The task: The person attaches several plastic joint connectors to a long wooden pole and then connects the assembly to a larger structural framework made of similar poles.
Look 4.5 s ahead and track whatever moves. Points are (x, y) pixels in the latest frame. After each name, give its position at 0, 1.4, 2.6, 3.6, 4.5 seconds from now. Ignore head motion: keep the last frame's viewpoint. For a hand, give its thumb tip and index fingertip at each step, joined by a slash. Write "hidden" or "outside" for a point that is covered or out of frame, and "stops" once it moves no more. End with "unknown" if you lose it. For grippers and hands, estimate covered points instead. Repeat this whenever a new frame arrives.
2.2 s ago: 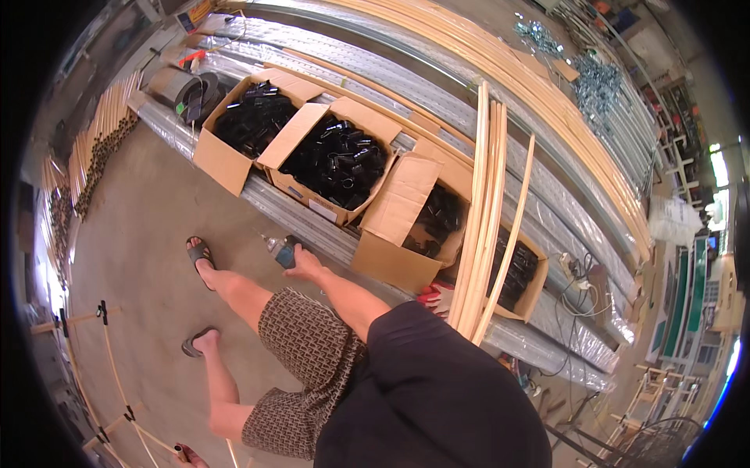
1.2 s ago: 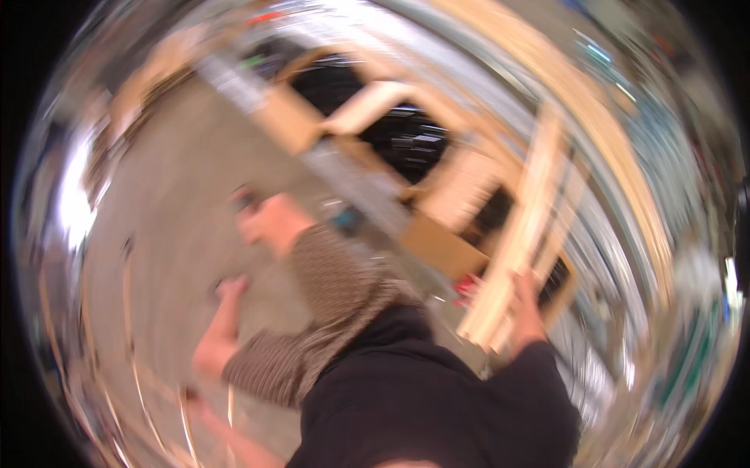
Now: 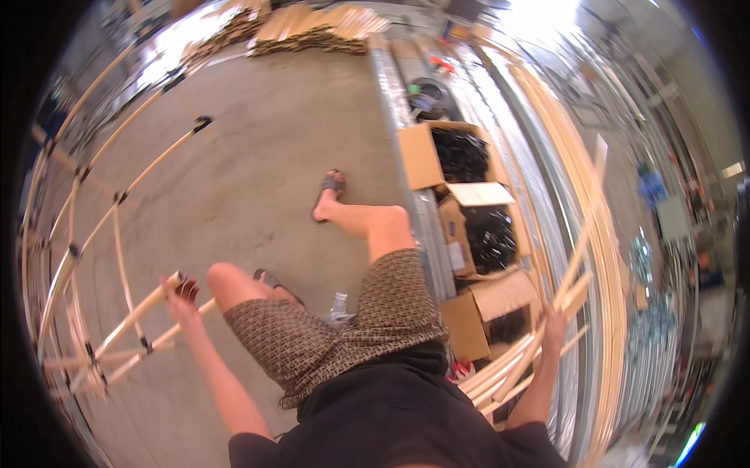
long beige pole: (571, 271) (350, 178) (268, 192) (224, 157) (359, 121)
black joint connector: hidden hidden hidden (481, 162) (407, 127)
left hand: (162, 279)/(175, 276) (294, 189)/(297, 186) (151, 136)/(158, 163) (156, 118)/(161, 146) (331, 140)/(310, 146)
right hand: (547, 304)/(546, 312) (388, 180)/(360, 198) (456, 193)/(455, 195) (479, 164)/(481, 166) (425, 110)/(407, 109)

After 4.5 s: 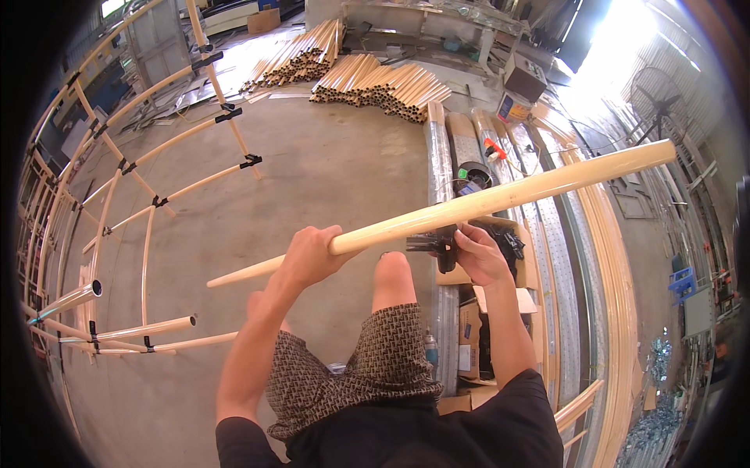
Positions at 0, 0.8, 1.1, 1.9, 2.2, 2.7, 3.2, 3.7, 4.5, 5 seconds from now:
long beige pole: (393, 229) (339, 261) (350, 262) (351, 268) (353, 268) (353, 269) (351, 274) (348, 276) (369, 275) (372, 281)
black joint connector: (438, 246) (432, 270) (434, 280) (452, 277) (463, 269) (443, 284) (413, 303) (406, 323) (524, 275) (565, 248)
left hand: (359, 247)/(338, 247) (332, 272)/(319, 270) (329, 277)/(309, 279) (321, 284)/(304, 284) (320, 284)/(306, 283) (320, 288)/(308, 284) (325, 290)/(307, 292) (323, 292)/(309, 291) stops
right hand: (460, 232)/(443, 225) (432, 277)/(433, 258) (434, 284)/(433, 268) (458, 281)/(451, 269) (450, 284)/(458, 271) (439, 286)/(467, 263) (403, 307)/(417, 295) (410, 335)/(416, 313) (517, 269)/(519, 267) (577, 247)/(572, 248)

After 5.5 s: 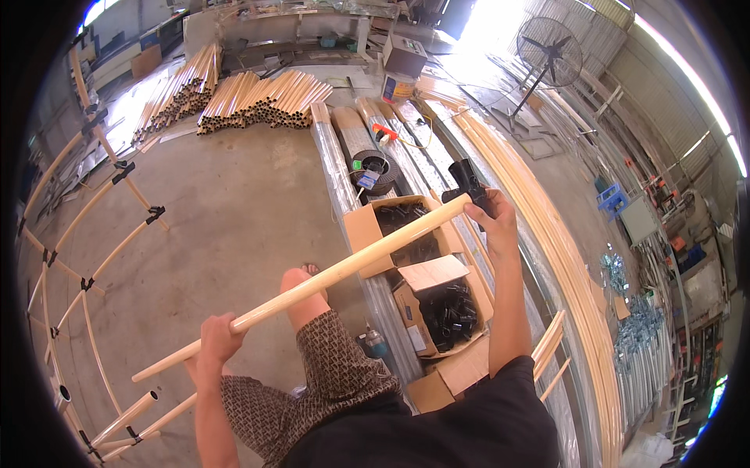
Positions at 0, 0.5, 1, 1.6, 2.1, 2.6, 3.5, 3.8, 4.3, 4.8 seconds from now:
long beige pole: (293, 295) (295, 297) (302, 313) (298, 306) (284, 320) (290, 315) (313, 253) (291, 222) (202, 229) (222, 256)
black joint connector: (470, 191) (465, 193) (473, 206) (471, 215) (446, 232) (370, 271) (268, 296) (245, 283) (189, 277) (208, 294)
left hand: (246, 325)/(236, 326) (242, 325)/(233, 329) (241, 335)/(235, 339) (241, 332)/(232, 336) (248, 337)/(235, 342) (264, 331)/(246, 334) (266, 314)/(271, 301) (245, 302)/(251, 290) (189, 285)/(188, 290) (207, 313)/(207, 311)
right hand: (469, 203)/(476, 196) (473, 199)/(474, 196) (491, 202)/(476, 200) (486, 208)/(479, 209) (445, 258)/(452, 224) (371, 290)/(377, 266) (433, 352)/(435, 344) (506, 423)/(506, 423) (495, 429)/(499, 428) (494, 432)/(499, 435)

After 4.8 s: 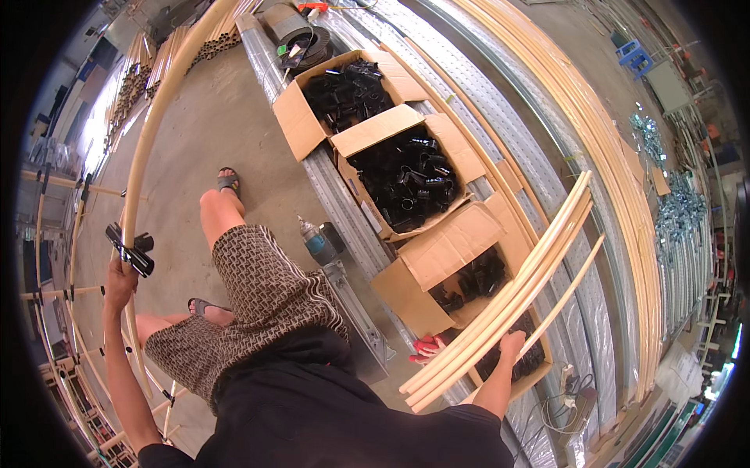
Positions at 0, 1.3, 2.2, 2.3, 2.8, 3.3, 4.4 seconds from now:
long beige pole: (130, 211) (205, 256) (210, 255) (211, 256) (210, 255) (211, 254) (238, 290)
black joint connector: (130, 249) (189, 283) (194, 280) (195, 279) (194, 278) (196, 275) (190, 320)
black joint connector: hidden (363, 107) (334, 89) (334, 90) (313, 99) (268, 143) (252, 276)
left hand: (135, 267)/(134, 265) (189, 295)/(184, 289) (191, 291)/(187, 283) (191, 291)/(186, 282) (191, 289)/(187, 279) (191, 287)/(187, 276) (191, 322)/(185, 310)
right hand: (509, 332)/(515, 336) (349, 87)/(359, 96) (330, 82)/(343, 89) (330, 79)/(338, 91) (299, 93)/(320, 89) (273, 168)/(277, 131) (363, 109)/(381, 100)

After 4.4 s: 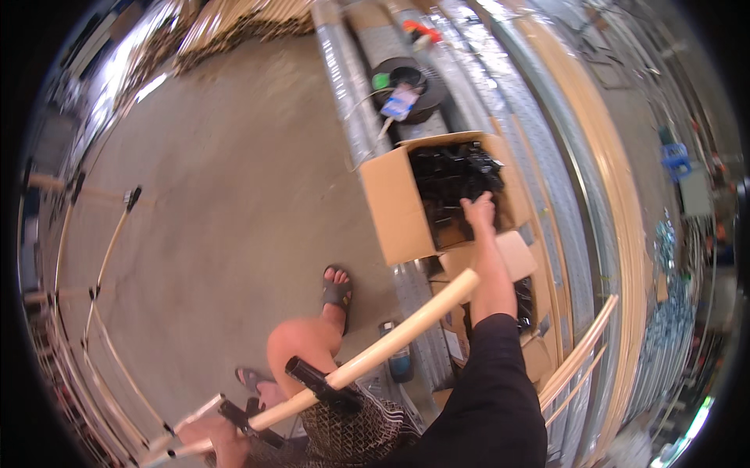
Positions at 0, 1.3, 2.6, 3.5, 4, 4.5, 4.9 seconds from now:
long beige pole: (307, 399) (282, 419) (284, 393) (271, 409) (270, 409) (271, 403) (270, 400)
black joint connector: (250, 425) (265, 422) (254, 401) stops
black joint connector: (323, 385) (370, 367) (342, 349) (343, 354) (342, 352) (341, 350) (337, 349)
black joint connector: (475, 190) (480, 250) (498, 299) (506, 309) (528, 244) (488, 229) (464, 246)
left hand: (251, 426)/(240, 412) (271, 438)/(250, 421) (255, 414)/(239, 397) stops
right hand: (465, 200)/(485, 196) (469, 265)/(482, 246) (499, 329)/(511, 303) (494, 342)/(505, 331) (536, 265)/(545, 248) (487, 231)/(485, 231) (452, 297)/(475, 253)

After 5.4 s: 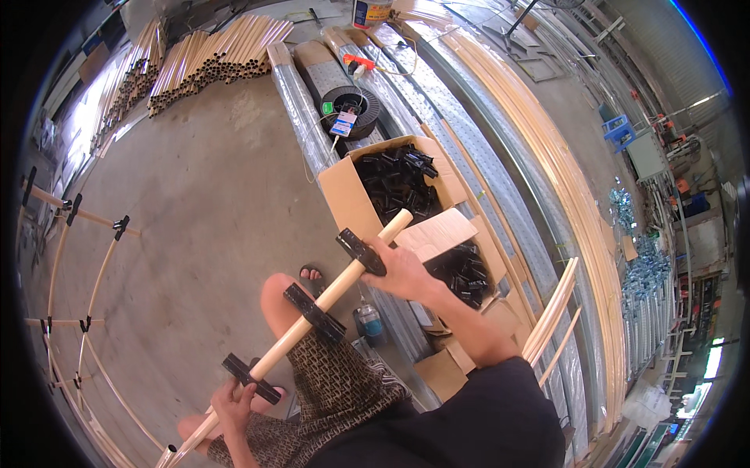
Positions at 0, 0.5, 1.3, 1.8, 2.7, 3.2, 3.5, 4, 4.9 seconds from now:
long beige pole: (267, 362) (273, 383) (268, 374) (220, 421) (225, 440) (231, 444) (243, 447) stops
black joint connector: (251, 379) (249, 399) (254, 389) (258, 409) (249, 377) (260, 357) stops
black joint connector: (314, 312) (318, 348) (324, 330) (295, 343) (297, 365) (298, 337) (299, 336) (294, 338) (287, 343)
black joint connector: (361, 253) (377, 287) (376, 265) (347, 294) (320, 357) (319, 326) (309, 323) (302, 328) (291, 333)
black joint connector: (420, 161) (420, 161) (432, 168) (262, 214) (200, 445) outside outside outside outside
left hand: (254, 387)/(239, 384) (246, 404)/(237, 400) (239, 397)/(228, 390) (217, 319)/(221, 311) (207, 465)/(206, 460) outside outside outside outside
right hand: (366, 277)/(366, 243) (434, 189)/(442, 183) (432, 167)/(435, 172) (243, 239)/(267, 227) (235, 422)/(214, 405) (253, 410)/(245, 400) (267, 405)/(255, 397) stops

